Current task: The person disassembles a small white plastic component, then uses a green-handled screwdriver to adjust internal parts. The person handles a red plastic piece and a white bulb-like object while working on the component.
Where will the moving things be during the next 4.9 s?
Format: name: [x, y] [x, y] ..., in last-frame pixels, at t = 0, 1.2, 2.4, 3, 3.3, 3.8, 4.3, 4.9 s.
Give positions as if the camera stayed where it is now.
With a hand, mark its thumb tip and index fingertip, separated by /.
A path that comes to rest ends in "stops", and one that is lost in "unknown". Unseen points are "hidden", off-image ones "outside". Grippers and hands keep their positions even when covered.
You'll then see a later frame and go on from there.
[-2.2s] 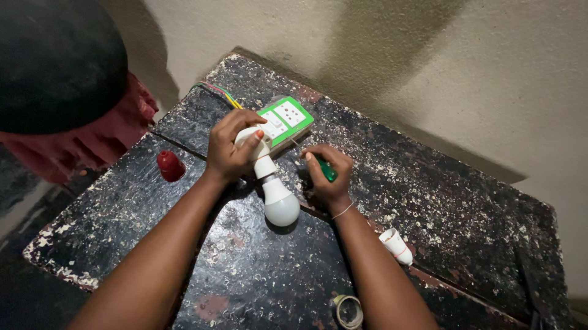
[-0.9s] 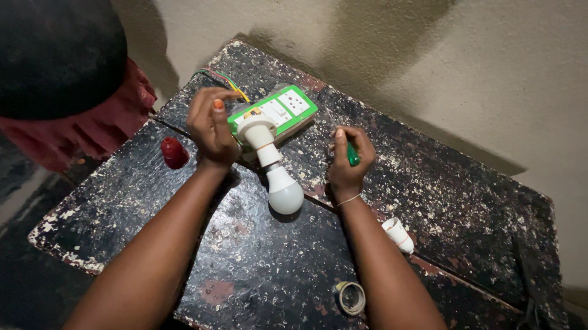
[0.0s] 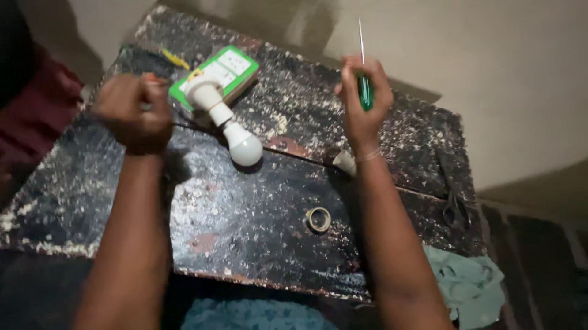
green-handled screwdriver: [364, 73] [413, 183] stops
red plastic piece: hidden [229, 126] hidden hidden [319, 103] stops
white bulb holder collar: [343, 161] [350, 159] [338, 118] [331, 117] [333, 125] [326, 133] [315, 120] [316, 121]
white domed bulb holder cap: hidden hidden [359, 119] [353, 110] [351, 122] [344, 134] [337, 118] [338, 117]
orange bulb holder core: hidden hidden hidden hidden [341, 122] [333, 120] [326, 118] [327, 118]
left hand: [146, 79]/[150, 97] [237, 135]/[226, 124] [338, 117]/[338, 91] [343, 107]/[342, 101] [336, 107]/[338, 113] [325, 108]/[331, 123] [314, 101]/[318, 109] [316, 101]/[319, 109]
right hand: [346, 68]/[347, 64] [341, 178]/[357, 154] [350, 115]/[354, 107] [352, 114]/[357, 112] [347, 121]/[341, 121] [331, 127]/[343, 135] [340, 125]/[340, 102] [335, 116]/[334, 107]

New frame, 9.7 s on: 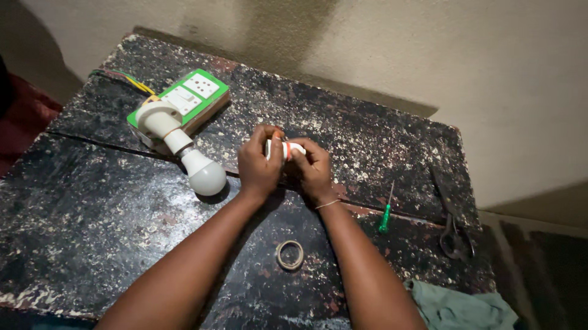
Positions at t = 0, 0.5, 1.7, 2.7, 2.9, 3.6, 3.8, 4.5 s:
white bulb holder collar: [280, 150] [280, 148] [291, 146] [284, 134] [287, 135] [284, 136] [281, 133] [287, 137]
orange bulb holder core: [288, 150] [288, 148] [293, 146] [298, 139] [300, 140] [296, 140] [295, 137] [301, 142]
left hand: [276, 135]/[276, 134] [276, 133]/[275, 131] [309, 154]/[286, 130] [291, 137]/[281, 128] [293, 138]/[285, 135] [290, 136]/[285, 130] [287, 136]/[281, 127] [294, 142]/[284, 123]
right hand: [290, 147]/[284, 142] [302, 144]/[294, 128] [318, 145]/[302, 129] [310, 142]/[299, 134] [315, 140]/[298, 132] [306, 137]/[292, 135] [300, 148]/[300, 128] [311, 134]/[296, 134]

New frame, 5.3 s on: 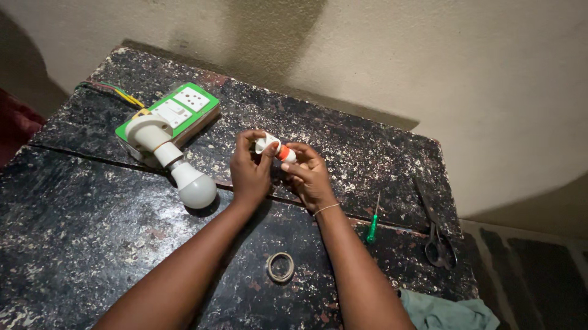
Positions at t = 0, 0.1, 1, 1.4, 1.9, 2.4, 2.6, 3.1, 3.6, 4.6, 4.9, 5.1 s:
white bulb holder collar: [267, 144] [270, 144] [281, 156] stops
white domed bulb holder cap: [290, 157] [293, 154] [325, 152] [308, 153] [294, 161] [292, 165] [289, 167] [286, 170] [273, 155] [275, 160] [279, 159] [276, 155]
orange bulb holder core: [283, 152] [286, 150] [316, 148] [298, 153] [284, 161] [281, 165] [280, 165] [277, 167] [274, 164] [267, 158] stops
left hand: [274, 143]/[262, 136] [275, 143]/[262, 134] [289, 168]/[282, 154] [291, 153]/[284, 146] [280, 149]/[278, 158] [279, 148]/[277, 163] [277, 149]/[278, 161] [272, 154]/[274, 169] [254, 143]/[260, 157] stops
right hand: [285, 166]/[289, 146] [288, 163]/[291, 144] [330, 152]/[315, 139] [309, 154]/[303, 142] [289, 160]/[285, 158] [287, 163]/[287, 170] [280, 167]/[286, 170] [272, 172]/[290, 173] [267, 165]/[266, 152] [274, 167]/[274, 150] [272, 162]/[275, 147] [272, 165]/[272, 153]

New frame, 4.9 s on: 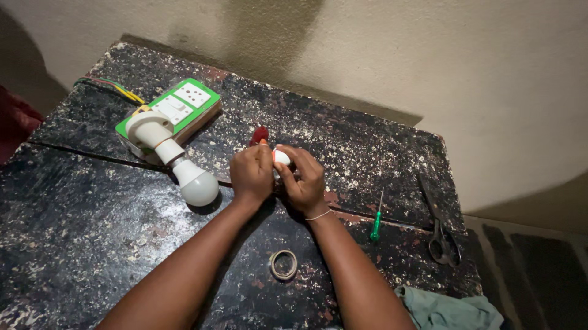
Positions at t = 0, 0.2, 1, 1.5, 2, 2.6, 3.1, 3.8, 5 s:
green-handled screwdriver: [378, 218] [378, 218] [378, 218] [378, 218] [378, 218] [378, 218] [378, 218] [348, 201] [296, 196]
white domed bulb holder cap: [282, 159] [279, 154] [286, 160] [285, 160] [299, 153] stops
orange bulb holder core: [274, 156] [270, 154] [276, 159] [276, 159] [271, 155] [262, 157] [255, 159] [257, 156] [261, 157]
left hand: [264, 143]/[266, 161] [261, 142]/[265, 159] [267, 145]/[266, 164] [268, 144]/[269, 161] [259, 142]/[265, 157] [247, 137]/[267, 147] [238, 133]/[260, 151] [240, 133]/[261, 146] [249, 130]/[263, 150]
right hand: [276, 161]/[278, 146] [275, 165]/[275, 153] [281, 163]/[281, 149] [279, 163]/[281, 148] [295, 159]/[295, 140] [301, 154]/[310, 141] [317, 148]/[331, 151] [357, 173]/[358, 163] [289, 182]/[289, 176]

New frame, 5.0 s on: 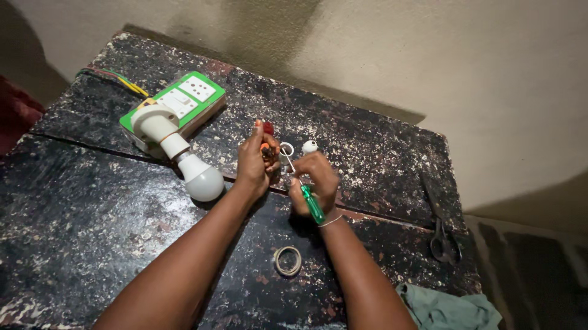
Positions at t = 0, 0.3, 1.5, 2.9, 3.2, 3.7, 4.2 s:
right hand: [297, 178]/[297, 172] [291, 182]/[293, 177] [284, 187]/[289, 181] [285, 183]/[288, 180] [290, 180]/[292, 177] [283, 182]/[283, 177] [284, 182]/[285, 180]

